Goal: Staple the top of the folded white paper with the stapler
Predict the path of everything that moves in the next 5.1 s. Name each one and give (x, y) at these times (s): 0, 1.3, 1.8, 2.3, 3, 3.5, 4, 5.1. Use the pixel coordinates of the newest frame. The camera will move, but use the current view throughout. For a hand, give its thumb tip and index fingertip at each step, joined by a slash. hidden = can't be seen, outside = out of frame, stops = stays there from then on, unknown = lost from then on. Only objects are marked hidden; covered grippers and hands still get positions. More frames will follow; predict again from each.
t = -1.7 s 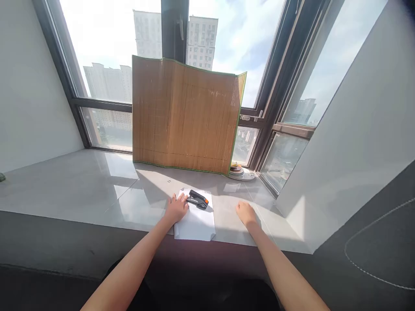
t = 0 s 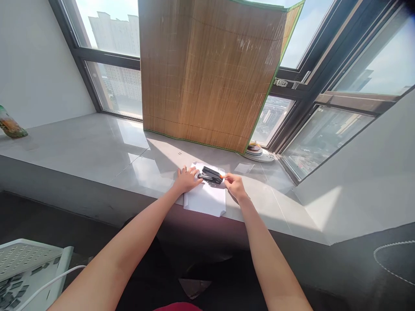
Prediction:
black and orange stapler: (212, 176) (209, 175) (208, 172) (197, 176) (208, 173) (206, 172) (207, 171) (210, 175)
left hand: (202, 180)/(199, 171) (201, 181)/(198, 173) (186, 162)/(187, 160) (190, 166)/(194, 165) (199, 164)/(201, 170) (205, 171)/(199, 181) (206, 171)/(209, 173) (195, 163)/(198, 171)
right hand: (225, 182)/(222, 181) (211, 180)/(210, 172) (213, 174)/(209, 171) (205, 179)/(196, 178) (211, 178)/(211, 175) (203, 178)/(200, 172) (205, 174)/(203, 175) (248, 165)/(245, 166)

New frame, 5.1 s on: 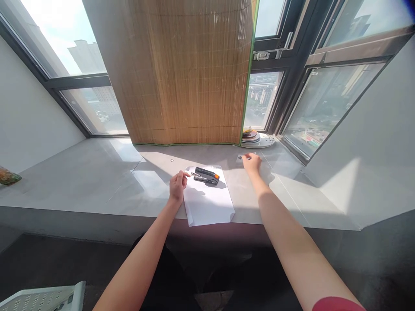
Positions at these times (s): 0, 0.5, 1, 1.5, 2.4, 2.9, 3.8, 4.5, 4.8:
small strip of staples: (172, 160) hidden hidden hidden (191, 177) hidden hidden hidden hidden
left hand: (184, 170)/(190, 178) (171, 165)/(174, 158) (171, 167)/(174, 168) (190, 174)/(194, 171) (191, 184)/(193, 183) (190, 175)/(192, 175) (195, 182)/(193, 173) (196, 182)/(193, 177) (195, 182)/(193, 177)
right hand: (245, 157)/(243, 158) (241, 155)/(241, 158) (231, 158)/(231, 161) (205, 173)/(204, 169) (205, 178)/(200, 172) (204, 178)/(200, 172) (205, 181)/(196, 175) stops

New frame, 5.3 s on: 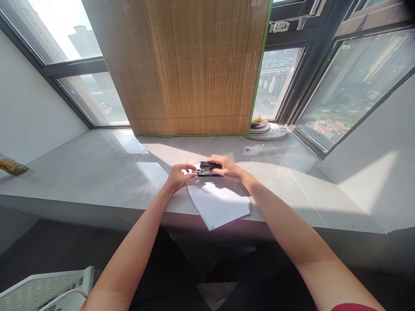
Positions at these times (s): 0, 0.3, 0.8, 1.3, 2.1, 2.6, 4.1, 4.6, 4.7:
black and orange stapler: (209, 168) (212, 168) (204, 177) (233, 148) (232, 155) (229, 157) (226, 158) stops
folded white paper: (217, 195) (217, 195) (217, 195) (216, 193) (208, 195) (210, 198) (213, 198) stops
left hand: (197, 174)/(195, 170) (196, 171)/(197, 170) (199, 179)/(196, 172) (194, 166)/(194, 166) (206, 158)/(209, 161) (206, 159)/(210, 161) (203, 161)/(208, 162) stops
right hand: (211, 171)/(203, 166) (213, 169)/(207, 165) (204, 178)/(194, 173) (233, 146)/(232, 142) (230, 152)/(226, 147) (225, 155)/(220, 150) (221, 158)/(215, 154) stops

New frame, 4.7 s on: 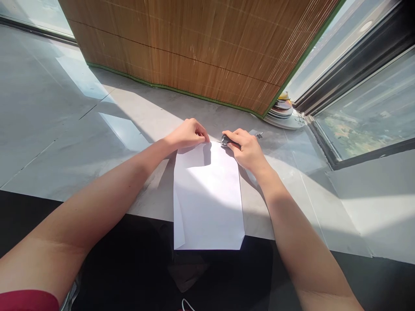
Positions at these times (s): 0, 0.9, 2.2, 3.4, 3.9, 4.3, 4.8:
black and orange stapler: (228, 141) (240, 137) (205, 144) (255, 153) (256, 157) stops
folded white paper: (208, 195) (205, 190) (207, 179) (253, 184) stops
left hand: (201, 141)/(207, 143) (201, 139)/(207, 144) (190, 125)/(196, 124) (191, 124)/(195, 127) stops
right hand: (229, 143)/(220, 135) (242, 136)/(237, 127) (208, 151)/(207, 149) (252, 160)/(254, 158) (279, 132)/(277, 143) (267, 138)/(264, 141) (260, 139)/(259, 137)

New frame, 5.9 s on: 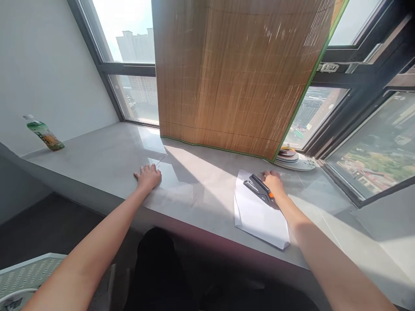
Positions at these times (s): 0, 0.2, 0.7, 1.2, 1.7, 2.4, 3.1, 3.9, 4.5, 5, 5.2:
black and orange stapler: (259, 188) (230, 182) (180, 170) (178, 169) (178, 169) (178, 169) (180, 168) (230, 185) (229, 181) (234, 185) (234, 185)
folded white paper: (260, 210) (226, 201) (176, 188) (175, 186) (175, 186) (175, 186) (175, 185) (229, 208) stops
left hand: (157, 169)/(154, 165) (157, 170)/(154, 166) (156, 171)/(155, 167) (157, 170)/(154, 166) (157, 168)/(152, 165) (155, 169)/(155, 167) (170, 177)/(174, 172) (219, 194)/(221, 187) (218, 192)/(218, 182) (221, 194)/(216, 177) (222, 196)/(214, 178)
right hand: (263, 177)/(261, 175) (237, 171)/(234, 170) (192, 160)/(188, 161) (205, 163)/(205, 167) (290, 191)/(309, 201) (292, 202)/(310, 206) (289, 201)/(307, 204) (280, 197)/(297, 202) (231, 186)/(229, 183) (247, 182)/(239, 181) (245, 186)/(236, 183)

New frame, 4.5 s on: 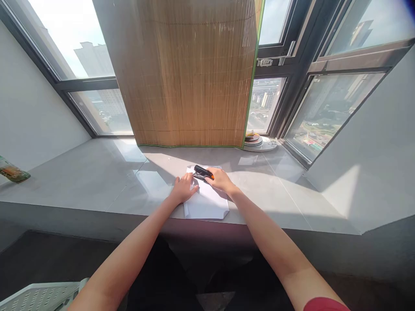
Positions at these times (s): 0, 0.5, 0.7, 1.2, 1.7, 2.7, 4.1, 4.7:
left hand: (197, 185)/(196, 176) (200, 186)/(194, 173) (201, 188)/(193, 174) (201, 188)/(191, 173) (201, 189)/(191, 173) (181, 173)/(184, 168) (183, 172)/(175, 185) (183, 175)/(176, 186)
right hand: (206, 177)/(205, 175) (218, 171)/(213, 171) (217, 174)/(210, 173) (218, 168)/(214, 170) (210, 181)/(206, 177) (213, 174)/(204, 170) (234, 163)/(232, 164) (250, 162)/(247, 163)

